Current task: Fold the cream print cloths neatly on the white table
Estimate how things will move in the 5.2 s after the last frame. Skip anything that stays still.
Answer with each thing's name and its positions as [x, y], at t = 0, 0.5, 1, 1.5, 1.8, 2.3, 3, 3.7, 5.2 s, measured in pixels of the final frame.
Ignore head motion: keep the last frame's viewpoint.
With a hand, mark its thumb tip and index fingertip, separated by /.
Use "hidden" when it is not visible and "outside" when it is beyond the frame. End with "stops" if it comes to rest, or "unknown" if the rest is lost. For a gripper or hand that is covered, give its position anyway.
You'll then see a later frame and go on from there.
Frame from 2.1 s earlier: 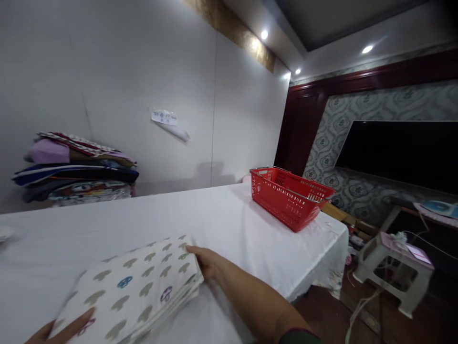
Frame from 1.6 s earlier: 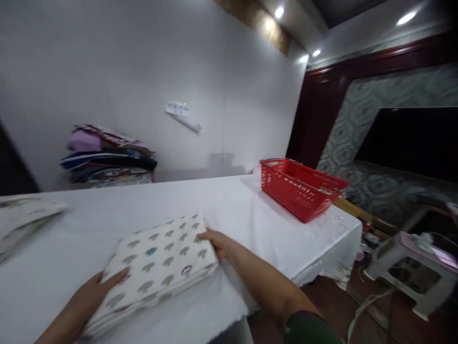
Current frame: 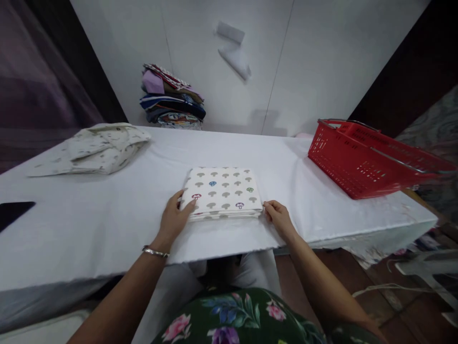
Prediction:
cream mushroom-print cloth: [223, 191] [221, 192] [221, 193] [221, 192] [221, 192] [221, 191] [220, 192] [219, 193] [196, 165]
left hand: [193, 201]/[184, 190] [194, 204]/[185, 190] [194, 203]/[186, 191] [195, 204]/[186, 191] [195, 204]/[186, 191] [195, 204]/[184, 191] [192, 202]/[182, 188] [194, 194]/[183, 185] [174, 181]/[177, 179]
right hand: [265, 204]/[265, 211] [261, 206]/[264, 212] [262, 204]/[267, 211] [258, 204]/[265, 211] [257, 206]/[264, 213] [256, 207]/[263, 214] [255, 201]/[256, 197] unknown

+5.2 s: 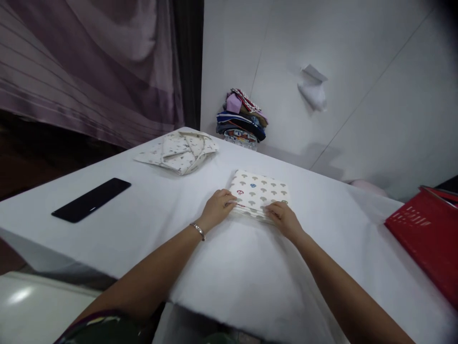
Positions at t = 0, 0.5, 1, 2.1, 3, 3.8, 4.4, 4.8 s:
left hand: [235, 204]/[237, 201] [237, 205]/[237, 209] [238, 206]/[238, 208] [242, 210]/[239, 213] [245, 214]/[240, 218] [245, 214]/[240, 217] [233, 199]/[229, 192] [235, 201]/[226, 190]
right hand: [269, 212]/[265, 210] [267, 214]/[263, 216] [268, 216]/[263, 216] [246, 213]/[246, 200] [240, 183]/[242, 175] [273, 200]/[271, 196] [290, 210]/[292, 208] [286, 209]/[285, 215]

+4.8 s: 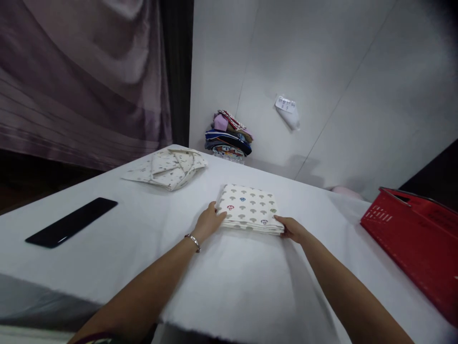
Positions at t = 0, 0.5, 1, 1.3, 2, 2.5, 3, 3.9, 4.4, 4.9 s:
cream mushroom-print cloth: [250, 208] [242, 229] stops
left hand: [225, 212]/[216, 203] [215, 213]/[210, 202] [204, 208]/[197, 203] [204, 224]/[207, 222] [210, 232]/[215, 229] [211, 231]/[218, 228] [210, 234]/[217, 231] [212, 234]/[217, 230] [207, 239]/[214, 234] [211, 238]/[214, 233]
right hand: [274, 216]/[274, 222] [266, 256]/[265, 262] [279, 222]/[276, 219] [265, 224]/[265, 215] [239, 241]/[238, 238] [234, 253]/[234, 253] stops

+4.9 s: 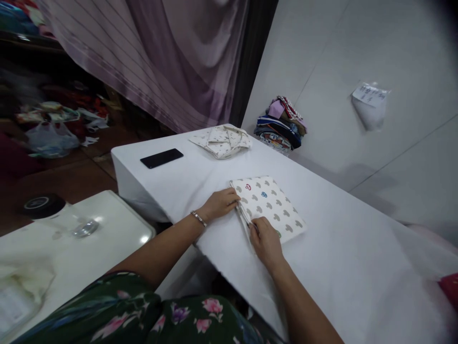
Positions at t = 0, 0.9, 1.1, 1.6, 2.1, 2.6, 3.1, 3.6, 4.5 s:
left hand: [237, 203]/[240, 201] [235, 203]/[239, 202] [235, 203]/[238, 204] [235, 194]/[233, 197] [240, 192]/[234, 196] [237, 188]/[230, 194] [237, 184]/[231, 189] [235, 184]/[229, 189] [233, 186]/[238, 188]

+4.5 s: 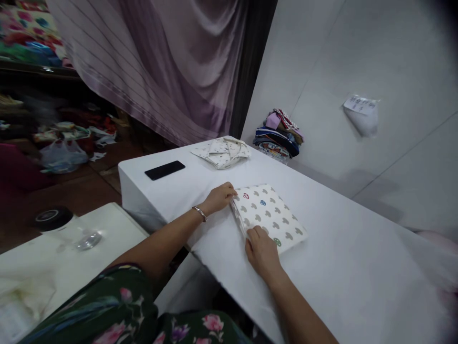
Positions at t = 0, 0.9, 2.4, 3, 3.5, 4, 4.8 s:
cream mushroom-print cloth: [266, 217] [266, 217] [261, 216] [264, 216] [264, 216] [261, 218] [280, 236]
left hand: [232, 195]/[237, 197] [230, 205]/[236, 205] [251, 211]/[253, 202] [252, 206]/[252, 198] [249, 196]/[243, 187] [235, 207]/[234, 207] [258, 216]/[251, 219]
right hand: [250, 240]/[249, 241] [250, 240]/[249, 240] [302, 225]/[300, 224] [315, 238]/[313, 238] [284, 253]/[275, 258] [292, 216]/[295, 214] [303, 240]/[303, 242]

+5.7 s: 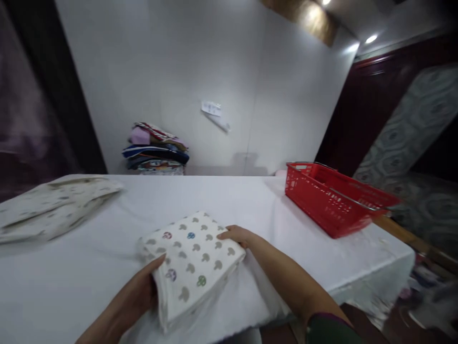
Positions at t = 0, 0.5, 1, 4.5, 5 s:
cream mushroom-print cloth: [193, 260] [196, 246] [200, 236] hidden hidden
left hand: [167, 256]/[175, 260] [191, 250]/[182, 254] [216, 242]/[207, 248] [109, 241]/[111, 230] [44, 240]/[49, 232]
right hand: [218, 239]/[220, 236] [218, 236]/[218, 226] [201, 272]/[213, 226] unknown

